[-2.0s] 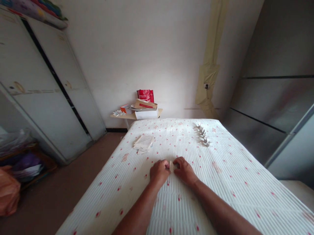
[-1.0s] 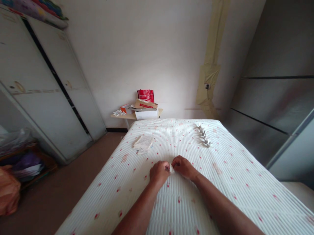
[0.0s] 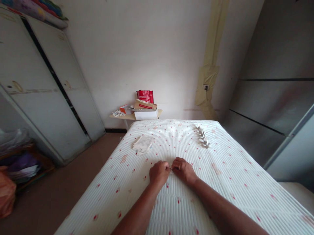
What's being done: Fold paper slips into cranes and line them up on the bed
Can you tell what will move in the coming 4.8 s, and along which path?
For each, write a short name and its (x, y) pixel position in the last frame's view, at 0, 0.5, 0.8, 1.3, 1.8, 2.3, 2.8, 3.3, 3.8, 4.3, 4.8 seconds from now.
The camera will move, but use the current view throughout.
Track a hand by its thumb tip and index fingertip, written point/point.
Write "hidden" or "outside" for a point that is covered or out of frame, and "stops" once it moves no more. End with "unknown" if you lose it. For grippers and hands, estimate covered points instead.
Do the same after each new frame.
left hand: (169, 169)/(168, 171) (168, 169)/(168, 171) (168, 170)/(169, 172) (167, 170)/(169, 169) (161, 177)/(167, 173) (164, 175)/(170, 171) (166, 171)/(168, 168) (166, 172)/(169, 172) (166, 172)/(169, 171) (167, 171)/(168, 173) (169, 172)/(169, 173)

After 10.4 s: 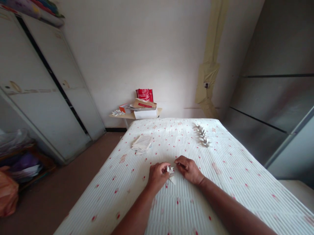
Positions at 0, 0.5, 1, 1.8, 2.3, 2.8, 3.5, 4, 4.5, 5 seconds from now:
left hand: (166, 174)/(170, 166) (166, 171)/(168, 173) (167, 171)/(169, 174) (167, 171)/(168, 174) (168, 171)/(168, 174) (168, 172)/(168, 175) (168, 173)/(167, 176) (167, 173)/(168, 176) (167, 172)/(167, 175) (167, 172)/(169, 172)
right hand: (179, 166)/(175, 165) (175, 172)/(170, 168) (172, 172)/(172, 173) (172, 170)/(173, 171) (175, 169)/(174, 172) (175, 170)/(174, 172) (177, 173)/(175, 175) (175, 172)/(172, 174) (173, 172)/(173, 174) (178, 166)/(176, 164)

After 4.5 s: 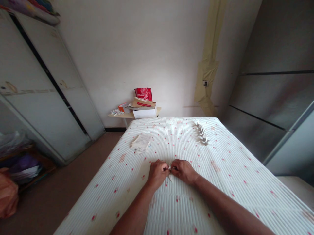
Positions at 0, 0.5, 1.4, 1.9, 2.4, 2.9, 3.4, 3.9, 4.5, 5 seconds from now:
left hand: (167, 170)/(166, 174) (166, 171)/(168, 170) (169, 166)/(171, 168) (169, 165)/(172, 163) (165, 165)/(167, 166) (162, 166)/(163, 168) (171, 163)/(167, 166) (167, 167)/(168, 169) stops
right hand: (173, 170)/(172, 172) (178, 165)/(175, 163) (175, 164)/(174, 164) (177, 169)/(174, 165) (175, 169)/(174, 171) stops

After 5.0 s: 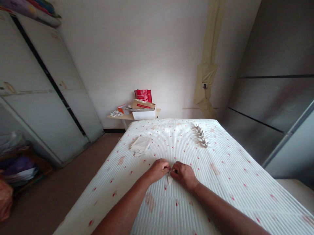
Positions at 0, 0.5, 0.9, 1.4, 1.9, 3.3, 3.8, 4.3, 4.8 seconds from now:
white paper slip / origami crane: (170, 176) (168, 173) (169, 174) (169, 171) (168, 171) (169, 168) stops
left hand: (167, 169)/(169, 173) (162, 172)/(168, 165) (165, 168)/(168, 171) (165, 168)/(170, 167) (162, 175)/(166, 175) (165, 175)/(170, 176) (166, 173)/(169, 174) stops
right hand: (174, 171)/(173, 173) (173, 171)/(173, 172) (173, 172)/(173, 173) (173, 172)/(173, 173) (183, 171)/(175, 171) (175, 176)/(169, 173) (177, 172)/(170, 172) (177, 172)/(169, 173) (175, 173)/(168, 173)

